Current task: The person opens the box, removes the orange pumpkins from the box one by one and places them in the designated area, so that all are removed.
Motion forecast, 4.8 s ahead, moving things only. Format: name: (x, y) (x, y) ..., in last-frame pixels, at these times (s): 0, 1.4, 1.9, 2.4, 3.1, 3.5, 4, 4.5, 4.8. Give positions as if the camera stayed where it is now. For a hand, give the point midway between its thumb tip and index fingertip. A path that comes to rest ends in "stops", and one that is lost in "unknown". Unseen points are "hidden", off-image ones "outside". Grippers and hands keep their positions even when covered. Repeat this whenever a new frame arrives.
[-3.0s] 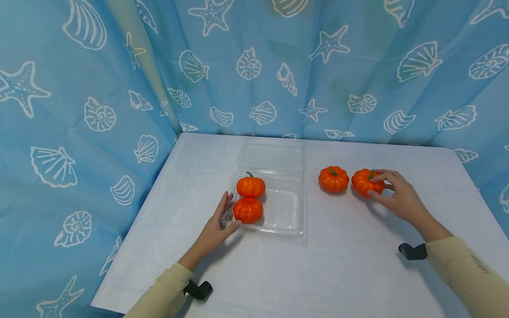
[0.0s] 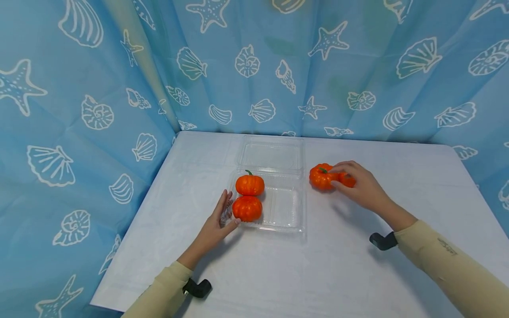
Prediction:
right hand: (332, 177) (281, 171) (268, 173) (257, 176) (252, 180) stops

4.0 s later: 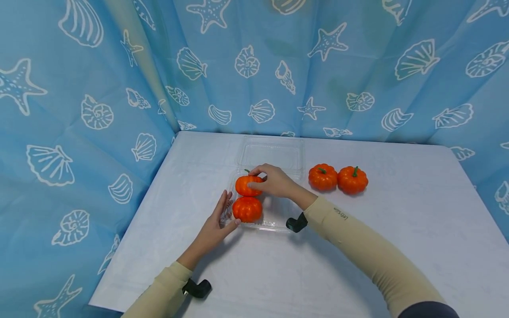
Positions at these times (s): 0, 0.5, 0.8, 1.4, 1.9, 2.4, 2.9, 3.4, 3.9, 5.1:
small orange pumpkin: (249, 185) (250, 185) (250, 185) (255, 185) (262, 184) (267, 184) (274, 184) (283, 184) (294, 185) (323, 195)
right hand: (253, 180) (254, 181) (254, 182) (258, 183) (266, 184) (271, 185) (278, 185) (287, 185) (299, 186) (327, 196)

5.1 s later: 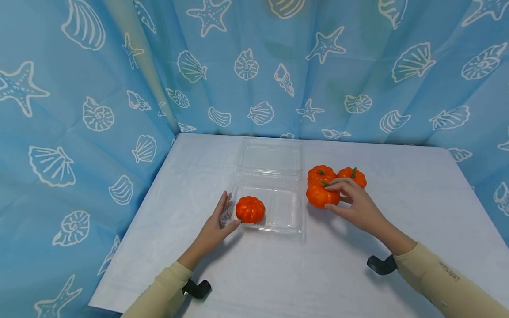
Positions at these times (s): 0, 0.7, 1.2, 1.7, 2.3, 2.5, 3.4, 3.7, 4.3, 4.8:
right hand: (326, 196) (327, 198) (328, 202) (329, 202) (324, 195) (319, 193) (281, 182) (271, 178) (252, 191) (247, 210)

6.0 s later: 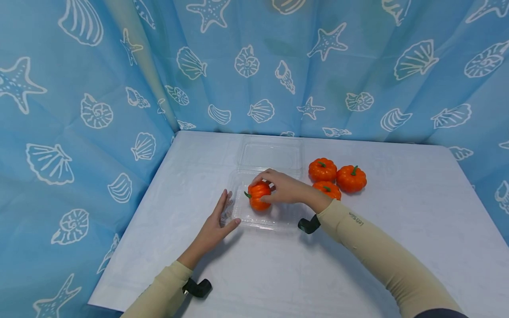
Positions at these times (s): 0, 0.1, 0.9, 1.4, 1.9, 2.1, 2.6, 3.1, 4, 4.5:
small orange pumpkin: (259, 197) (261, 196) (262, 194) (262, 194) (262, 193) (263, 192) (268, 189) (276, 187) (298, 181) (319, 176)
right hand: (260, 192) (261, 191) (263, 191) (263, 191) (263, 191) (264, 189) (270, 187) (279, 185) (304, 178) (325, 175)

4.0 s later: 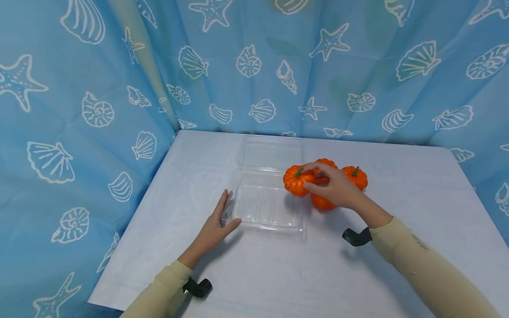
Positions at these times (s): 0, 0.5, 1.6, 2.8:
small orange pumpkin: (299, 181) (320, 176) (359, 199) (357, 199)
right hand: (305, 178) (327, 175) (363, 194) (365, 197)

